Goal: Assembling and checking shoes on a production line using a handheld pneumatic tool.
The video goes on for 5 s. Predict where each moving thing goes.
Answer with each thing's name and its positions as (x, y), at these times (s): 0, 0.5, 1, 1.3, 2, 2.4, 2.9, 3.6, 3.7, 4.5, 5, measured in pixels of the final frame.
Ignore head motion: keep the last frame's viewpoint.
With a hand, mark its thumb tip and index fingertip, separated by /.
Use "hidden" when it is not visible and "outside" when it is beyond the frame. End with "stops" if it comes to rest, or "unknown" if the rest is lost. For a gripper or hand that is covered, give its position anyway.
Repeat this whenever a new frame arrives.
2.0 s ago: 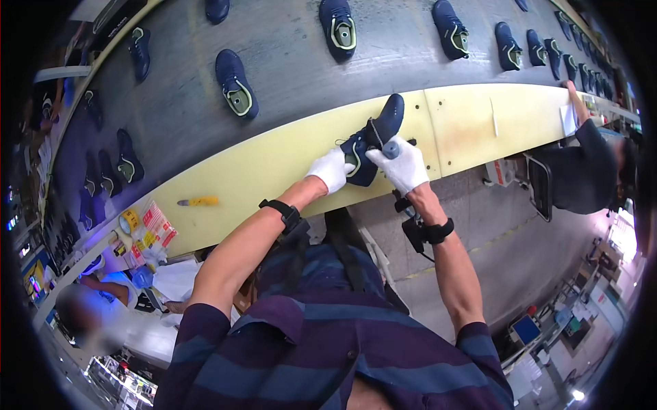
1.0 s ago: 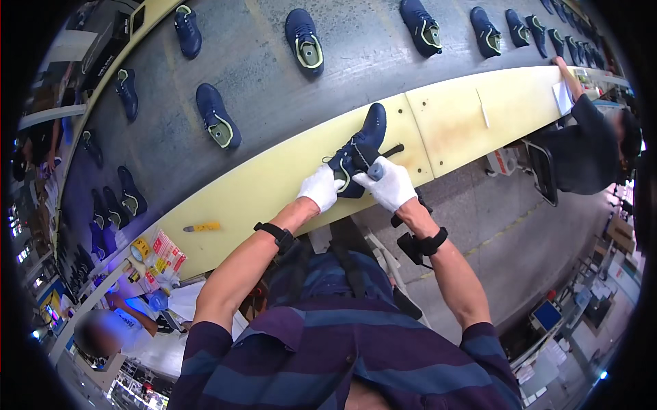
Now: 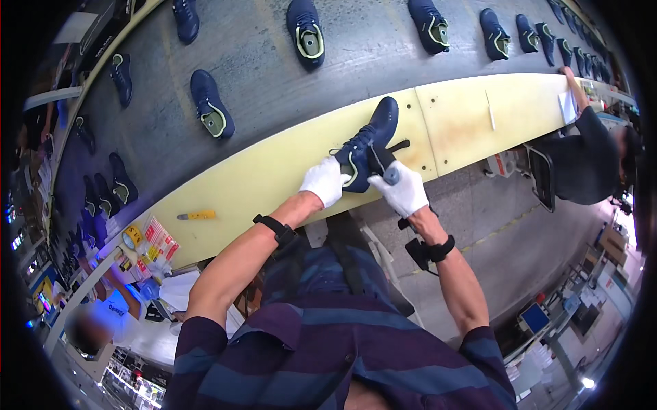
navy sneaker with green lining: (368, 146) (369, 144) (372, 139) (367, 140) (371, 140) (375, 143) (379, 151) (425, 145) (434, 140) (467, 137) (387, 130)
black handheld tool with hose: (389, 173) (396, 177) (395, 142) (405, 168) (398, 187) (410, 159) (442, 129) (434, 126) (461, 133) (514, 148) (472, 111)
left hand: (346, 176)/(333, 168) (349, 177)/(335, 170) (358, 177)/(346, 169) (353, 173)/(342, 162) (356, 173)/(349, 161) (349, 171)/(337, 160) (352, 184)/(334, 145) (417, 166)/(409, 130) (420, 160)/(414, 125) (457, 151)/(457, 119) (374, 149)/(345, 130)
right hand: (369, 179)/(387, 178) (377, 181)/(393, 182) (375, 148)/(389, 151) (390, 171)/(402, 177) (380, 192)/(394, 189) (393, 165)/(406, 165) (426, 129)/(439, 130) (423, 130)/(429, 127) (447, 132)/(454, 136) (505, 153)/(513, 156) (459, 106)/(467, 114)

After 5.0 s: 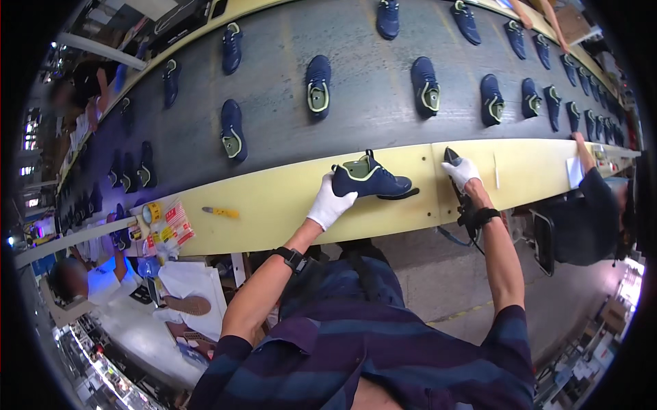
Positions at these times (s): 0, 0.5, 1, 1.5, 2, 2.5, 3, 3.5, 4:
navy sneaker with green lining: (370, 178) (352, 179) (353, 178) (352, 179) (360, 180) (368, 191) (381, 192) (379, 199) (369, 207)
left hand: (355, 192)/(336, 174) (329, 188)/(332, 187) (344, 184)/(340, 193) (345, 186)/(330, 194) (345, 188)/(333, 199) (360, 206)/(353, 177) (380, 210)/(368, 207) (374, 231)/(357, 216) (364, 229)/(354, 219)
right hand: (443, 164)/(452, 172) (394, 168)/(400, 157) (347, 178)/(359, 166) (348, 181)/(362, 167) (368, 152)/(370, 152) (369, 195)/(367, 197) (401, 210)/(393, 192) (390, 239)/(399, 200) (398, 246)/(396, 206)

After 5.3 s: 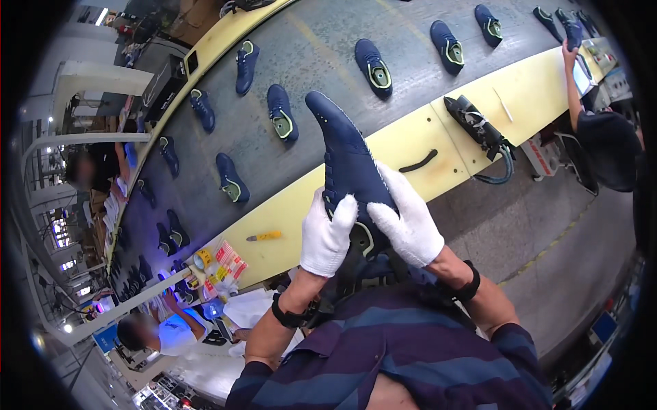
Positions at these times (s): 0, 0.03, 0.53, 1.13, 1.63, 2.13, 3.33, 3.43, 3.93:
navy sneaker with green lining: (350, 172) (350, 172) (360, 176) (351, 170) (346, 173) (349, 184) (375, 186) (374, 181) (393, 173)
black handheld tool with hose: (475, 123) (475, 123) (475, 123) (475, 123) (475, 123) (475, 123) (474, 118) (467, 117) (420, 158)
left hand: (349, 197)/(344, 193) (348, 196)/(344, 193) (326, 196)/(337, 189) (307, 181)/(341, 175) (312, 160)/(343, 157) (324, 172)/(347, 164) (356, 175)/(372, 174) (363, 180)/(377, 178) (389, 182)/(393, 174)
right hand: (372, 209)/(376, 165) (373, 207)/(377, 165) (397, 191)/(383, 170) (379, 185)/(360, 170) (385, 187)/(380, 191) (392, 183)/(385, 175) (464, 109)/(473, 104) (456, 114)/(466, 112) (401, 173)/(422, 164)

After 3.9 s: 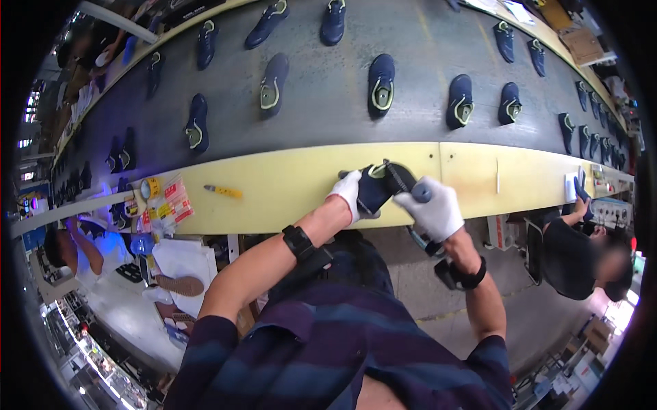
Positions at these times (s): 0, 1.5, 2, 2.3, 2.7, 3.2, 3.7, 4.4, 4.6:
navy sneaker with green lining: (374, 189) (155, 132) stops
navy sneaker with green lining: (197, 123) (194, 123) (195, 118) (286, 129) (373, 149) (384, 165) (386, 165) (389, 166) (391, 167)
black handheld tool with hose: (416, 192) (462, 179) (457, 167) (452, 166) (453, 166) (454, 164) (399, 177) (397, 173) (407, 189)
left hand: (368, 195)/(374, 190) (206, 139)/(200, 141) (209, 136)/(211, 130) (291, 156)/(302, 146) (363, 185)/(352, 156) (372, 193)/(366, 177) (372, 195)/(368, 189) stops
right hand: (393, 196)/(413, 197) (468, 178)/(478, 169) (446, 169)/(452, 156) (426, 193)/(434, 179) (459, 180)/(469, 168) (446, 164)/(454, 161) (381, 176)/(396, 182) (382, 178)/(399, 181) (391, 192)/(407, 196)

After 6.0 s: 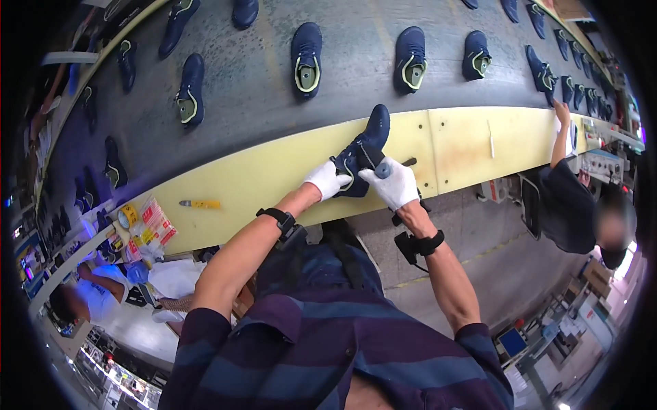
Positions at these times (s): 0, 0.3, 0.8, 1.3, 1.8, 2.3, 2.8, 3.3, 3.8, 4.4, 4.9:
navy sneaker with green lining: (362, 152) (366, 150) (370, 151) (372, 151) (367, 151) (359, 150) (361, 149) (362, 149) (364, 150) (367, 147) (394, 161)
black handheld tool with hose: (381, 168) (388, 165) (393, 170) (397, 168) (386, 171) (392, 192) (388, 174) (395, 168) (409, 180) (412, 173) (444, 185)
left hand: (348, 178)/(339, 171) (356, 178)/(344, 171) (357, 178)/(344, 172) (358, 178)/(345, 172) (348, 176)/(338, 171) (345, 176)/(336, 169) (348, 176)/(340, 170) (344, 175)/(341, 168) (350, 175)/(348, 167) (353, 171)/(351, 167) (369, 180)/(373, 144)
right hand: (362, 174)/(378, 175) (368, 168)/(385, 172) (376, 169)/(392, 177) (380, 161)/(393, 171) (369, 174)/(386, 179) (373, 196)/(389, 199) (368, 178)/(380, 180) (376, 164)/(386, 173) (390, 178)/(401, 184) (394, 170)/(405, 176) (430, 188)/(441, 187)

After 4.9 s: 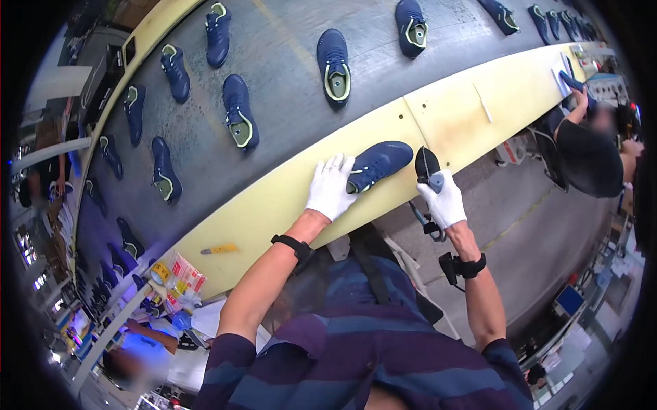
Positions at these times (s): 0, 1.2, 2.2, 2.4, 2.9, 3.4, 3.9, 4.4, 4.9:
navy sneaker with green lining: (376, 167) (385, 185) (378, 171) (385, 160) (391, 165) (376, 168) (345, 171) (345, 185) (305, 218)
black handheld tool with hose: (433, 178) (441, 141) (464, 124) (464, 124) (464, 124) (451, 113) (388, 180) (375, 188) (423, 121)
left hand: (357, 194)/(349, 157) (363, 210)/(350, 173) (380, 203)/(360, 161) (389, 184)/(375, 147) (389, 184)/(368, 152) (382, 194)/(354, 165) (354, 187)/(324, 171) (356, 197)/(326, 181) (292, 228)/(302, 223)
right hand: (419, 186)/(433, 181) (423, 146)/(437, 143) (395, 161)/(397, 153) (403, 150)/(402, 147) (390, 163)/(395, 145) (446, 110)/(452, 99) (371, 194)/(390, 171) (361, 202)/(382, 183) (412, 110)/(423, 105)

